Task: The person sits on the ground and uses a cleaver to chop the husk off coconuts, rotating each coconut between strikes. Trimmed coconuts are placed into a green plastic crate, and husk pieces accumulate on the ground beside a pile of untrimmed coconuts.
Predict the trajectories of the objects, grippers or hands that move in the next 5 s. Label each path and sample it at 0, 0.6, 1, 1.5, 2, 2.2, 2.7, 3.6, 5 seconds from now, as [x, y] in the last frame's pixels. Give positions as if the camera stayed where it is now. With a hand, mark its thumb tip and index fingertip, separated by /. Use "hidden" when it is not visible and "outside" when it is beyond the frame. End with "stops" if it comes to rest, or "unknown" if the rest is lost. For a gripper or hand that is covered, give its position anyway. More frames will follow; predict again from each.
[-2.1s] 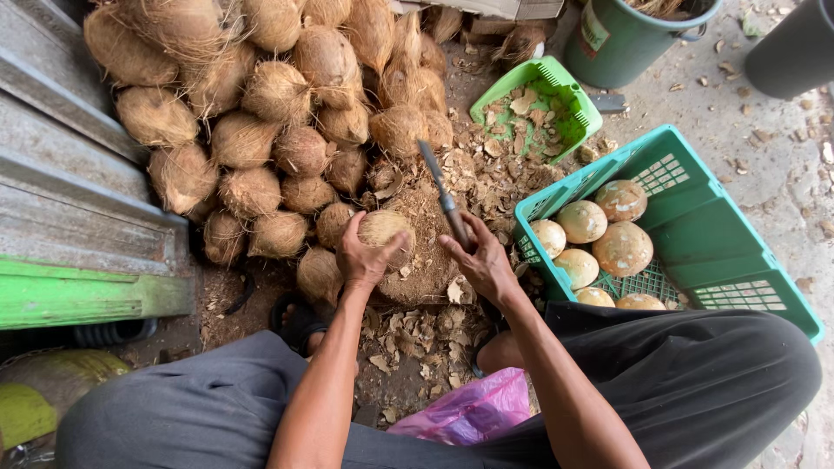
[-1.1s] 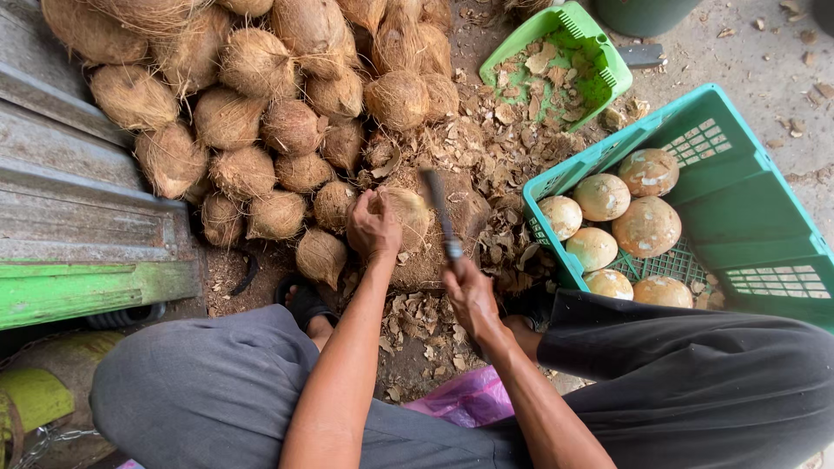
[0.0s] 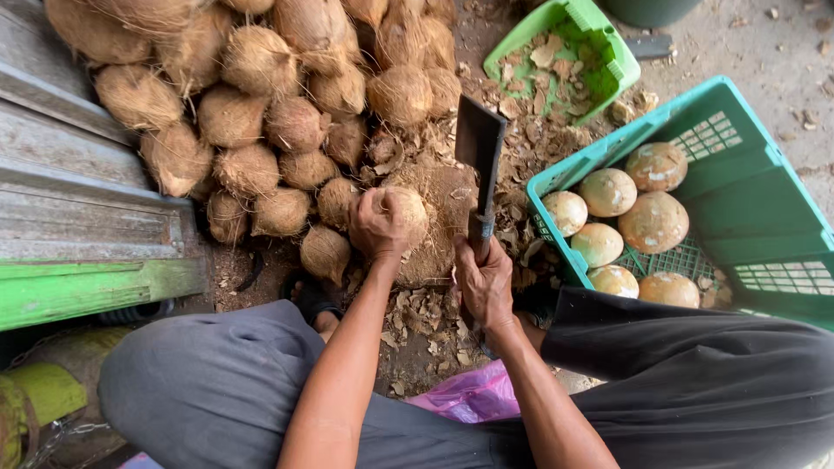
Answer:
long-handled steel cleaver: [482, 216] [456, 232] [453, 239] [447, 237] [475, 222] [487, 222] [483, 235] [440, 248] [448, 237]
left hand: [389, 194]/[379, 197] [393, 199]/[384, 200] [391, 193]/[381, 193] [372, 191]/[352, 198] [393, 188]/[382, 205] [376, 178]/[360, 199] [377, 189]/[372, 202] [374, 194]/[367, 201] [388, 192]/[374, 196]
right hand: [462, 251]/[461, 262] [444, 256]/[451, 264] [451, 263]/[465, 276] [440, 263]/[458, 279] [461, 254]/[466, 263] [467, 253]/[471, 262] [447, 259]/[451, 266] [435, 266]/[441, 278] [436, 264]/[449, 279]

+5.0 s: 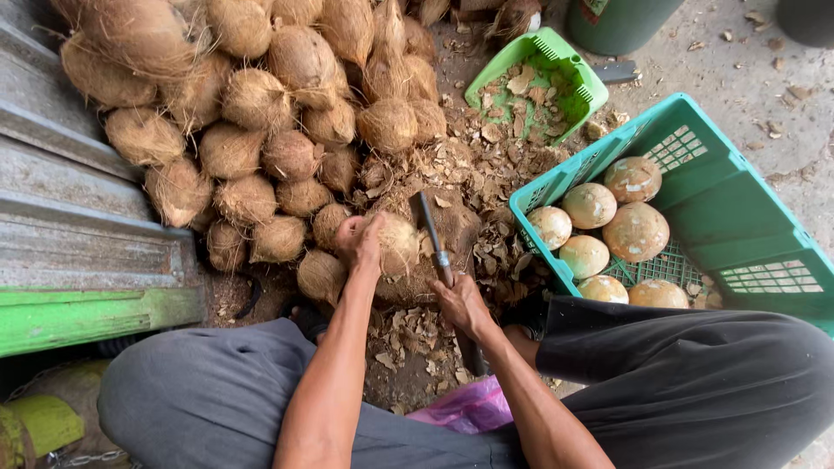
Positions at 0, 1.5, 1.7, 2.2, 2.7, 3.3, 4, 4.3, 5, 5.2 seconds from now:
long-handled steel cleaver: [440, 255] [448, 253] [443, 258] [485, 227] [469, 250] [437, 257] [443, 257] [446, 257] [434, 253] [433, 254]
left hand: [380, 215]/[367, 220] [385, 206]/[382, 222] [385, 207]/[382, 224] [387, 202]/[381, 222] [384, 208]/[380, 225] [380, 209]/[376, 223] [388, 206]/[380, 227] [390, 211]/[381, 228] [392, 207]/[367, 211] [397, 209]/[369, 204]
right hand: [430, 282]/[444, 297] [437, 273]/[451, 294] [446, 273]/[455, 288] [460, 261]/[469, 281] [439, 271]/[448, 294] [434, 274]/[444, 292] [440, 277]/[448, 292] [443, 283]/[461, 293] [430, 272]/[447, 287] [422, 273]/[440, 288]

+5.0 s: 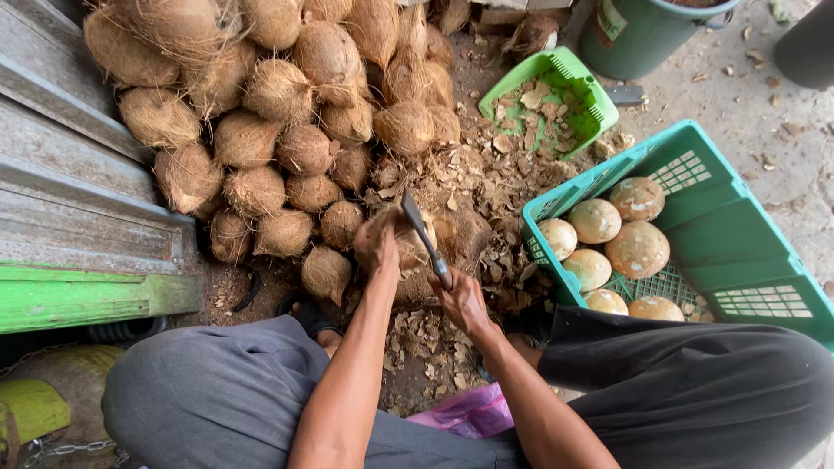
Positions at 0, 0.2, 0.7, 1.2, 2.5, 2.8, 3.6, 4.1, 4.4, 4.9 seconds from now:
long-handled steel cleaver: [435, 258] [435, 259] [470, 248] [445, 261] [449, 251] [447, 263] [436, 265] [435, 264] [436, 259] [464, 254]
left hand: [397, 209]/[371, 211] [402, 211]/[373, 204] [381, 207]/[380, 220] [393, 215]/[385, 221] [408, 233]/[378, 218] [381, 208]/[375, 222] [388, 206]/[378, 222] [385, 216]/[375, 227] [391, 214]/[381, 225] [400, 206]/[394, 225]
right hand: [430, 276]/[445, 293] [423, 276]/[439, 293] [449, 271]/[455, 279] [449, 280]/[448, 293] [439, 273]/[447, 280] [436, 278]/[449, 295] [431, 282]/[433, 293] [431, 280]/[439, 298] [431, 285]/[445, 301] [444, 274]/[462, 294]

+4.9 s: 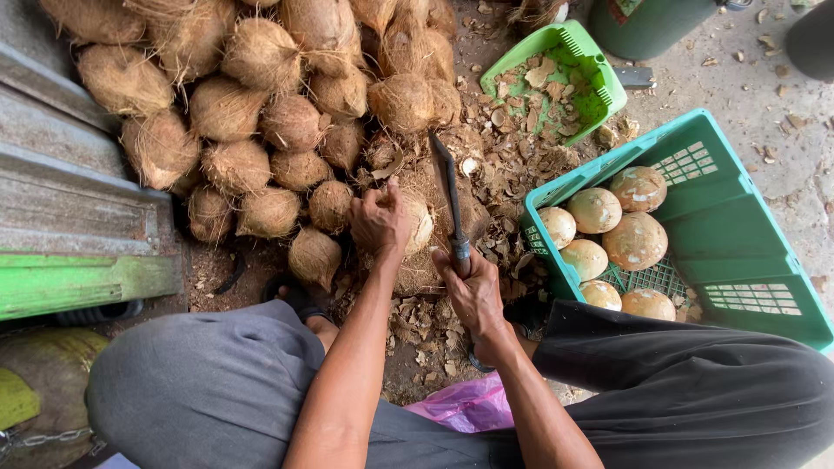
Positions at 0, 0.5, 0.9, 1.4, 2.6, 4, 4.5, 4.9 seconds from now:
long-handled steel cleaver: [459, 240] [470, 235] [448, 250] [448, 232] [479, 244] [446, 246] stops
left hand: [393, 186]/[386, 205] [397, 190]/[387, 206] [393, 191]/[385, 207] [403, 203]/[370, 194] [378, 195]/[378, 206] [384, 205]/[371, 198] [383, 186]/[375, 191] [377, 181]/[382, 191]
right hand: [438, 260]/[455, 281] [453, 259]/[465, 279] [436, 267]/[451, 285] [433, 253]/[443, 258] [441, 254]/[448, 279] [435, 274]/[452, 289] [437, 267]/[449, 282] [434, 265]/[440, 279]

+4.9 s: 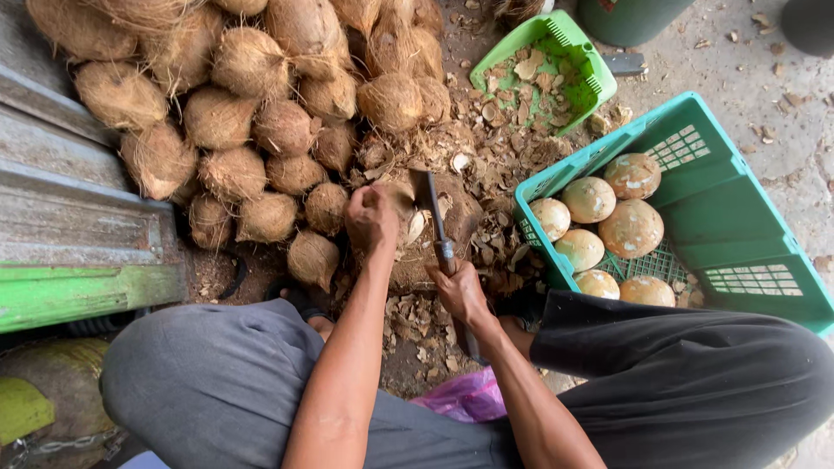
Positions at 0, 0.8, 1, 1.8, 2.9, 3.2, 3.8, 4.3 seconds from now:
long-handled steel cleaver: [442, 244] [438, 236] [431, 236] [448, 241] [483, 217] [455, 222] [431, 242] [449, 225]
left hand: [374, 179]/[380, 189] [378, 188]/[373, 193] [382, 191]/[374, 198] [386, 187]/[381, 199] [379, 188]/[373, 198] [375, 189]/[373, 204] [378, 189]/[368, 197] [389, 190]/[355, 182]
right hand: [433, 260]/[440, 274] [432, 255]/[437, 272] [430, 253]/[442, 267] [441, 257]/[453, 276] [441, 243]/[450, 267] [426, 248]/[440, 269] [426, 269]/[427, 276] [430, 245]/[441, 254]

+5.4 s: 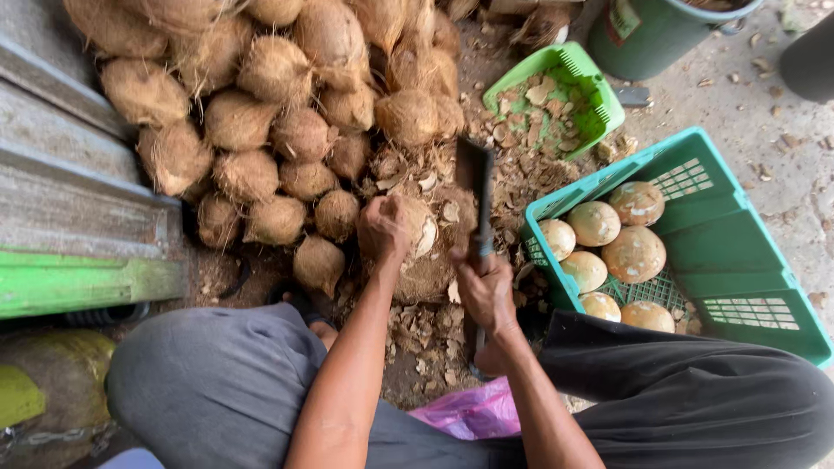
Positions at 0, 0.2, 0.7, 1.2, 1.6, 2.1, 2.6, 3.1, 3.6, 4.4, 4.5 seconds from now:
long-handled steel cleaver: [481, 234] [454, 258] [449, 254] [453, 251] [449, 255] [458, 258] [440, 251] [451, 259] [453, 262] [492, 223] [488, 227]
left hand: [395, 197]/[393, 212] [393, 190]/[397, 202] [405, 207]/[393, 209] [396, 200]/[387, 212] [404, 198]/[395, 211] [404, 200]/[388, 198] [402, 194]/[390, 201] [393, 197]/[389, 198] [397, 200]/[390, 209] [416, 227]/[392, 199] [416, 228]/[385, 195]
right hand: [455, 262]/[457, 278] [442, 265]/[449, 283] [438, 268]/[451, 289] [449, 273]/[458, 287] [440, 267]/[452, 289] [445, 277]/[462, 288] [431, 272]/[446, 285] [444, 284]/[456, 294] [438, 282]/[451, 295] [470, 246]/[478, 249] [470, 253]/[479, 256]

